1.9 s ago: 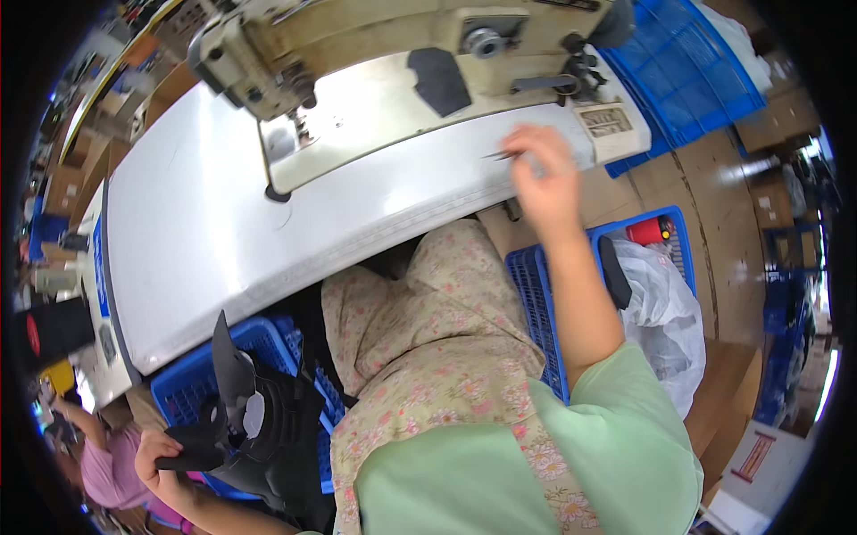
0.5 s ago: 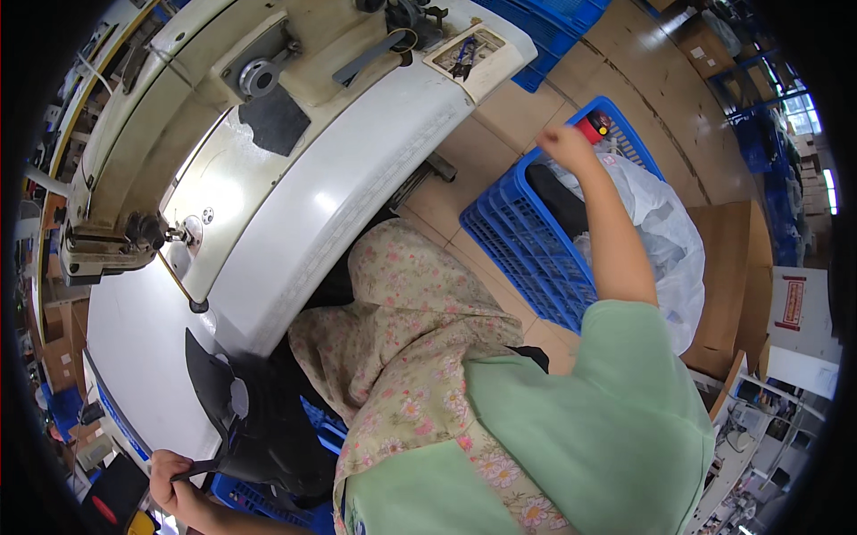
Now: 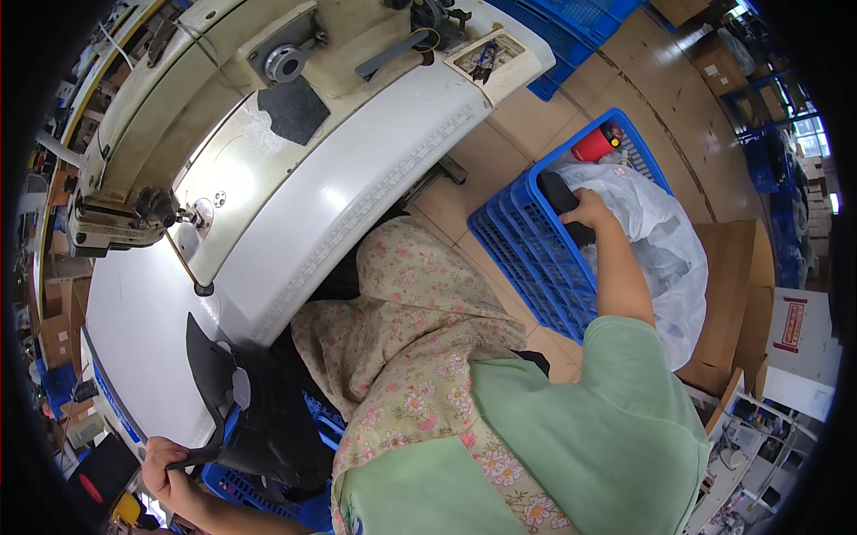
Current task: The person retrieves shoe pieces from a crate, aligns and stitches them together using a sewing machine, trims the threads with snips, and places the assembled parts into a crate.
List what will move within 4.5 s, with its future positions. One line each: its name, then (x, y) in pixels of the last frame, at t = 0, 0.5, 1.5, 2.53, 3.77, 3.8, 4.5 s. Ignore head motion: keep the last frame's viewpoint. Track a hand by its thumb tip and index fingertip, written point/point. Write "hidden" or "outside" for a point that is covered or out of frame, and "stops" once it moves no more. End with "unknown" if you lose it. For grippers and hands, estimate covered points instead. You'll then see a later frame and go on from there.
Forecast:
black shoe upper with strap: (254, 412) (255, 410) (255, 411) (216, 449) (260, 325) (259, 324) (258, 336)
flat black shoe panel: (562, 203) (564, 202) (566, 200) (317, 479) (243, 229) (241, 229) (241, 203)
left hand: (176, 461)/(181, 460) (176, 459)/(181, 459) (175, 459)/(180, 459) (255, 507)/(255, 481) (229, 299)/(221, 260) (230, 300)/(222, 261) (235, 306)/(226, 268)
right hand: (560, 223)/(572, 199) (559, 218)/(576, 194) (559, 222)/(581, 191) (369, 457)/(296, 446) (282, 229)/(229, 210) (277, 231)/(225, 218) (265, 244)/(240, 248)

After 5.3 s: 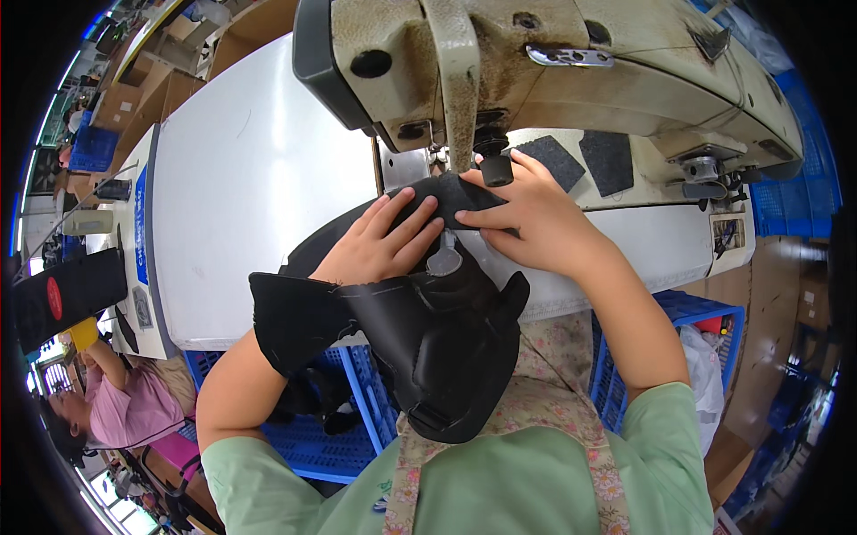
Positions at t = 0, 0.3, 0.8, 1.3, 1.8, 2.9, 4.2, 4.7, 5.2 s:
black shoe upper with strap: (422, 321) (430, 314) (428, 316) (427, 297) (425, 293) (418, 290) (432, 285) (441, 289) (436, 264)
flat black shoe panel: (522, 181) (518, 171) (515, 171) (520, 153) (526, 152) (528, 153) (533, 148) (527, 150) (520, 143)
left hand: (411, 261)/(435, 218) (413, 255)/(437, 208) (411, 258)/(436, 210) (408, 240)/(436, 195) (408, 237)/(438, 190) (409, 240)/(439, 197) (414, 243)/(439, 191) (411, 228)/(439, 194) (406, 204)/(415, 172)
right hand: (491, 228)/(465, 223) (492, 219)/(465, 212) (494, 222)/(465, 213) (495, 208)/(466, 198) (494, 203)/(467, 195) (487, 208)/(462, 198) (483, 201)/(469, 191) (461, 235)/(473, 227) (457, 201)/(472, 201)

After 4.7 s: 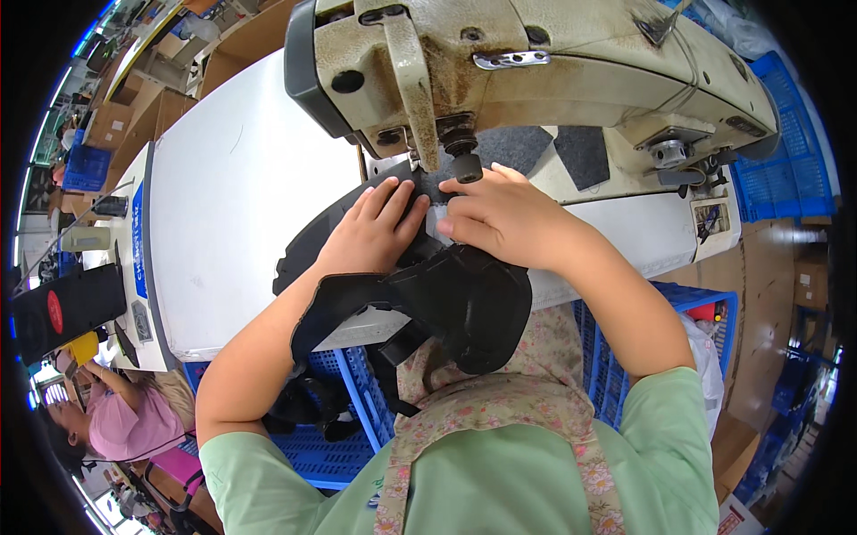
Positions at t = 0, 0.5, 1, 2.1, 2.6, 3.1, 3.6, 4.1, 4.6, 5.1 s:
black shoe upper with strap: (428, 288) (423, 264) (429, 229) (419, 216) (350, 209) (374, 222) (374, 212) (316, 198) (336, 209) (353, 217)
flat black shoe panel: (502, 150) (496, 144) (494, 135) hidden (503, 187) (497, 183) (490, 179) (463, 207) (442, 223) (444, 203)
left hand: (399, 232)/(423, 197) (392, 209)/(400, 178) (408, 165)/(403, 155) (295, 185)/(313, 147) (325, 147)/(322, 124) (448, 289)/(403, 221) (466, 284)/(384, 208) (311, 211)/(352, 169) (369, 241)/(373, 201) (400, 271)/(394, 210)
right hand: (443, 234)/(456, 227) (439, 202)/(454, 202) (445, 166)/(448, 167) (466, 149)/(457, 153) (409, 209)/(412, 210) (437, 223)/(417, 210) (420, 255)/(421, 243) (431, 96)/(432, 77) (430, 114)/(424, 89) (445, 223)/(439, 179)

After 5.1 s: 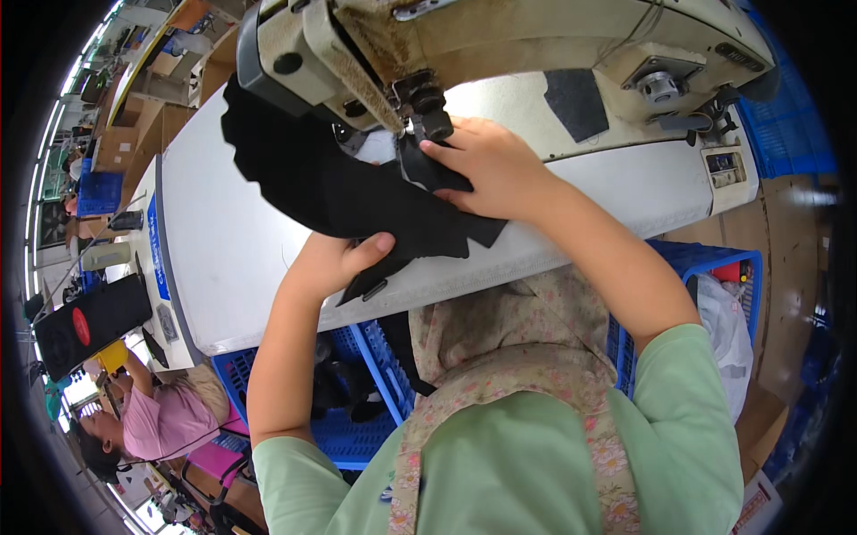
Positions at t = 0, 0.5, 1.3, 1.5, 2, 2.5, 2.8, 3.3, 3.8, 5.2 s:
black shoe upper with strap: (348, 194) (365, 197) (376, 203) (379, 203) (383, 197) (345, 182) (336, 186) (333, 182) (326, 160) (323, 152)
flat black shoe panel: (439, 171) (446, 165) (455, 165) (454, 161) (453, 153) (448, 159) (445, 160) (447, 151) (446, 139) (433, 131)
left hand: (395, 240)/(387, 182) (441, 248)/(426, 208) (449, 254)/(444, 216) (447, 255)/(443, 208) (449, 254)/(437, 201) (463, 278)/(418, 182) (443, 265)/(425, 186) (447, 256)/(436, 180) (435, 229)/(423, 158) (419, 215)/(421, 155)
right hand: (443, 191)/(431, 148) (462, 186)/(443, 145) (472, 181)/(448, 142) unknown

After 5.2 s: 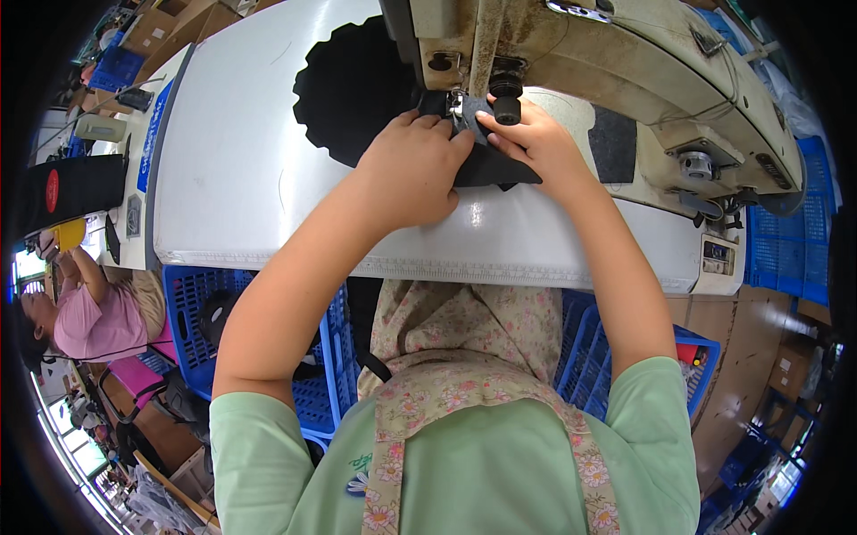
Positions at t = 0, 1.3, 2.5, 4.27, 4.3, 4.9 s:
flat black shoe panel: (478, 120) (481, 123) (482, 113) (477, 138) (476, 137) (490, 124)
left hand: (436, 192)/(459, 137) (425, 200)/(457, 140) (396, 161)/(439, 131) (403, 170)/(439, 140) (404, 170)/(439, 139) (442, 155)/(455, 122)
right hand: (493, 138)/(479, 115) (508, 155)/(490, 140) (479, 172)/(466, 143) (497, 148)/(470, 135) (498, 147)/(471, 135) (515, 123)/(481, 110)

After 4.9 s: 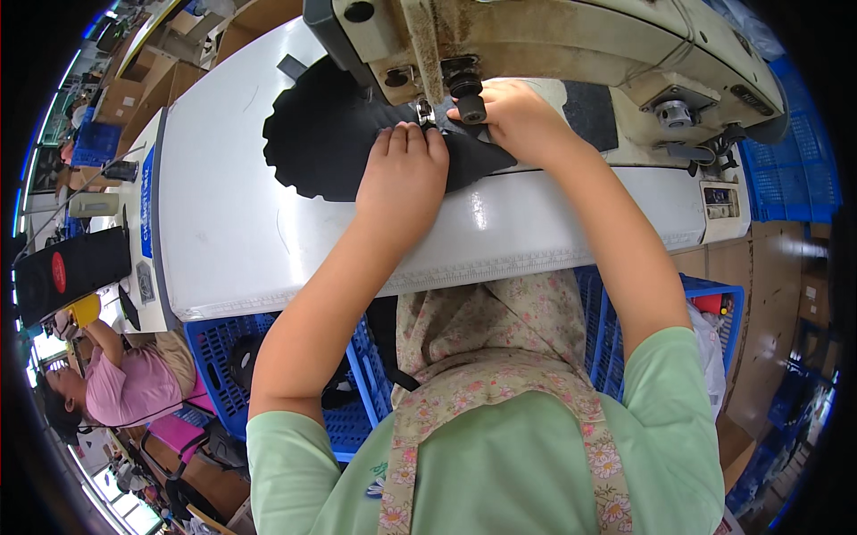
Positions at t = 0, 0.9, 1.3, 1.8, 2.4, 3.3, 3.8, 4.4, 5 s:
black shoe upper with strap: (341, 134) (321, 139) (343, 127) (329, 113) (327, 103) (326, 97) (312, 81) (324, 123) (330, 121)
flat black shoe panel: (462, 123) (434, 85) (464, 101) (460, 126) (453, 130) (451, 126) (443, 120) (457, 106) (457, 111)
left hand: (423, 165)/(427, 129) (390, 165)/(399, 120) (388, 167)/(421, 128) (382, 174)/(410, 133) (385, 165)/(408, 128) (376, 153)/(407, 122) (363, 158)/(395, 115) (429, 177)/(409, 158) (393, 191)/(407, 154)
right hand: (486, 116)/(449, 112) (447, 119)/(429, 108) (480, 141)/(461, 129) (480, 154)/(459, 144) (481, 157)/(455, 147) (479, 149)/(456, 140) (475, 145)/(450, 131) (473, 165)/(447, 144) (475, 170)/(449, 170)

